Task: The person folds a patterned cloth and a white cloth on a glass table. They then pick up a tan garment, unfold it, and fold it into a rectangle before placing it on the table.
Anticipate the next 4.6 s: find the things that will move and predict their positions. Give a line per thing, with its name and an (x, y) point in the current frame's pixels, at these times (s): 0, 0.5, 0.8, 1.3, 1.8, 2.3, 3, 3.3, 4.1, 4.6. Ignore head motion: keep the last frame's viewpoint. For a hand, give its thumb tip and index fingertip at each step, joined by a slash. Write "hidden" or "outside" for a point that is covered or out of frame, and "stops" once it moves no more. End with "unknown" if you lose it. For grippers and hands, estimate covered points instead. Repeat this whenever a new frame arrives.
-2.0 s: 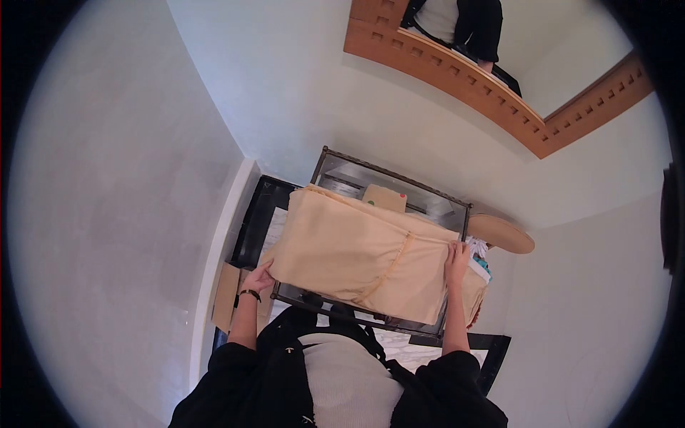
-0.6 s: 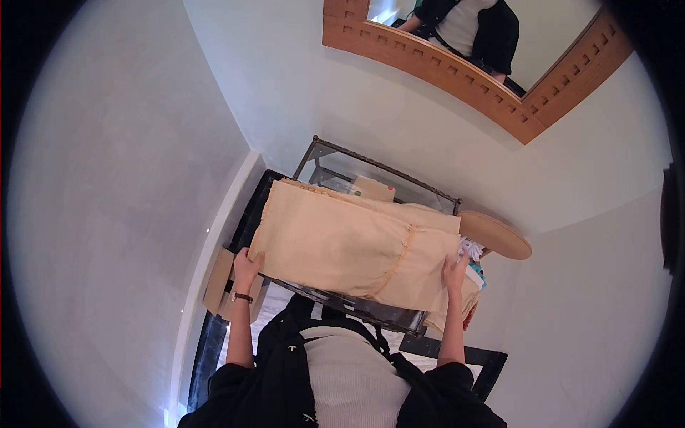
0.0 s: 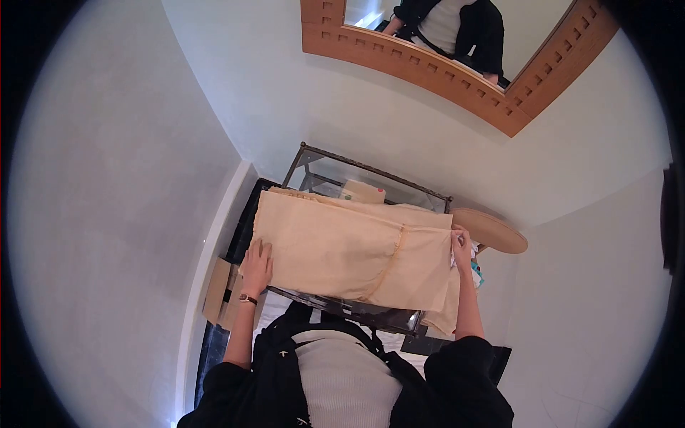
tan garment with a stitched waist seam: (351, 250) (354, 251) (351, 250) (353, 250) (359, 251) (352, 249) (351, 249) (349, 251) (369, 246) (501, 227)
left hand: (271, 261)/(268, 244) (267, 257)/(267, 242) (278, 249)/(276, 235) (273, 251)/(272, 236) (280, 205)/(281, 193) (268, 191)/(263, 190) (300, 243)/(294, 221) (300, 273)/(297, 246) (329, 296)/(330, 259) (345, 291)/(351, 267)
right hand: (454, 232)/(454, 232) (453, 232)/(454, 233) (451, 230)/(451, 231) (452, 228)/(453, 229) (447, 232)/(449, 230) (445, 226)/(448, 226) (450, 227)/(453, 223) (443, 248)/(445, 252) (474, 241)/(469, 235) (556, 195)/(558, 170)

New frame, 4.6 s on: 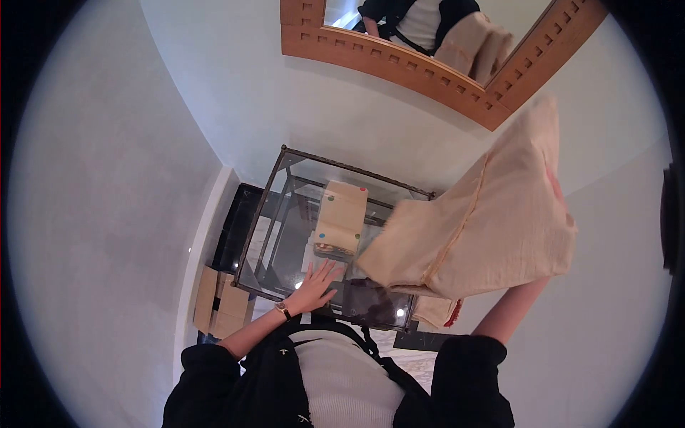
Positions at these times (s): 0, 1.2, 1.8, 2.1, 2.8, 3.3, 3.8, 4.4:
tan garment with a stitched waist seam: (487, 219) (316, 241) (329, 252) (319, 251) (326, 254) (328, 251) stops
left hand: (334, 292)/(339, 267) (327, 270)/(348, 273) (335, 280)/(357, 287) (349, 283)/(370, 292) (366, 286)/(385, 298) (371, 289)/(386, 299) (384, 296)/(394, 298) (388, 285)/(398, 294)
right hand: (540, 185)/(541, 161) (236, 191)/(243, 169) (240, 247)/(245, 226) (306, 251)/(308, 233) (406, 270)/(408, 273) (414, 230)/(416, 220) (421, 266)/(431, 265) (420, 268)/(420, 261)

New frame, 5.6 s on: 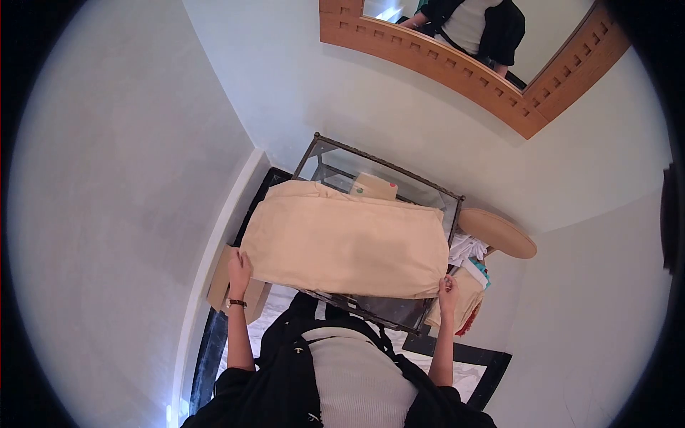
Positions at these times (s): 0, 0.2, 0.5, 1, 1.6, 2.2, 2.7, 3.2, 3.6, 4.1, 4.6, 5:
tan garment with a stitched waist seam: (347, 241) (348, 241) (360, 243) (394, 252) (394, 248) (398, 245) (398, 245) (392, 247) (384, 253) (384, 243) (383, 239) (381, 236)
left hand: (246, 252)/(243, 253) (246, 246)/(249, 248) (287, 233)/(286, 215) (376, 292)/(381, 266) (360, 272)/(365, 255) (349, 276)/(375, 271) (349, 279)/(379, 271) (335, 284)/(367, 271) (331, 275)/(345, 261) (345, 231)/(342, 229) (341, 220)/(336, 216) (343, 212)/(335, 216)
right hand: (441, 279)/(444, 275) (452, 272)/(461, 266) (433, 252)/(433, 243) (436, 246)/(428, 241) (439, 246)/(447, 238) (390, 288)/(392, 266) (406, 306)/(404, 278) (429, 307)/(423, 286) (424, 298)/(425, 286) (433, 245)/(432, 245) (428, 243)/(435, 245) (426, 232)/(432, 242)

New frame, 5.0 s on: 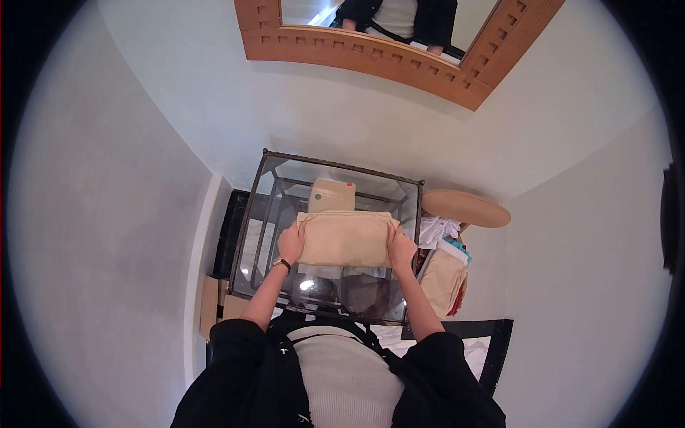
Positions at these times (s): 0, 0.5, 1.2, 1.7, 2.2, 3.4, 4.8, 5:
tan garment with a stitched waist seam: (345, 239) (346, 240) (357, 248) (404, 218) (395, 228) stops
tan trousers with elastic waistband: (443, 281) (443, 281) (443, 281) (443, 281) (444, 281) (463, 271) (294, 260) (299, 259)
left hand: (303, 223)/(297, 227) (328, 273)/(336, 257) (326, 245)/(328, 223) (387, 254)/(388, 236) (379, 270)/(391, 259) (446, 327)/(458, 270) (283, 247)/(275, 232) (288, 245)/(281, 230)
right hand: (390, 225)/(398, 232) (362, 232)/(368, 213) (383, 248)/(386, 255) (425, 230)/(423, 239) (421, 292)/(438, 291) (479, 278)/(476, 261) (328, 252)/(330, 238) (325, 235)/(328, 221)

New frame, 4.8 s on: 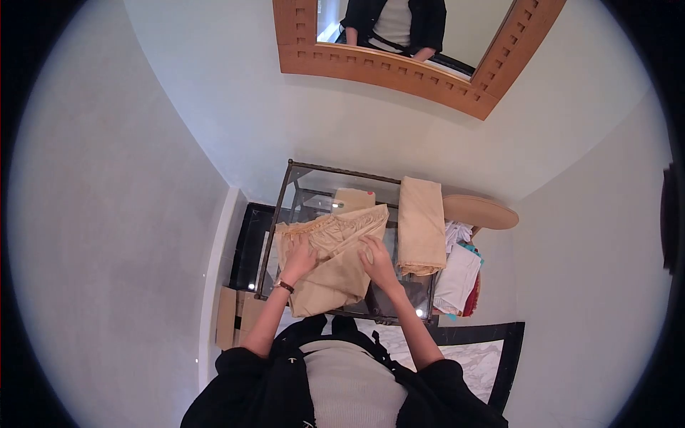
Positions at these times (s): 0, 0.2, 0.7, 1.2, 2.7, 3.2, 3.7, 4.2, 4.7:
tan trousers with elastic waistband: (330, 260) (332, 261) (332, 263) (255, 243) (48, 338) (29, 280) (108, 357) (99, 377) (107, 327)
left hand: (316, 250)/(307, 236) (318, 249)/(311, 236) (291, 263)/(297, 253) (150, 243)/(156, 240) unknown
right hand: (361, 252)/(362, 239) (355, 237)/(358, 224) (368, 237)/(366, 227) (321, 151)/(323, 145) unknown

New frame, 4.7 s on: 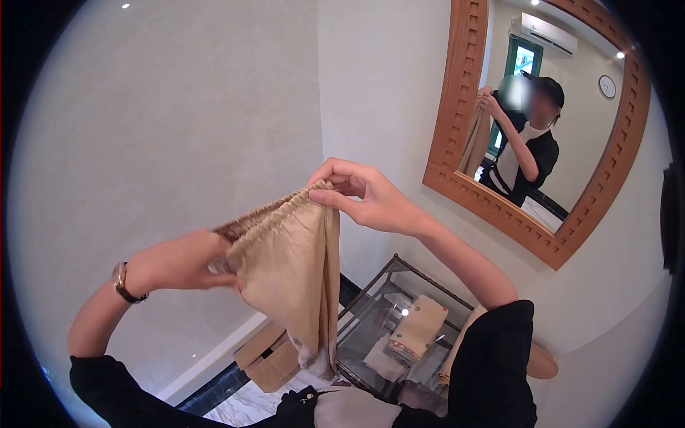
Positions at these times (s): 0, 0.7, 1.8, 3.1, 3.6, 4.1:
tan trousers with elastic waistband: (294, 273) (260, 229) (251, 201) (209, 228) (226, 215) (231, 212)
left hand: (237, 287)/(233, 269) (173, 146)/(185, 123) (177, 122)/(172, 111) (93, 106)/(96, 119) (81, 105)/(80, 141) (96, 160)/(86, 168)
right hand: (316, 196)/(310, 193) (308, 111)/(299, 107) (290, 85)/(286, 82) (248, 156)/(266, 186) (319, 146)/(321, 122) (337, 84)/(339, 89)

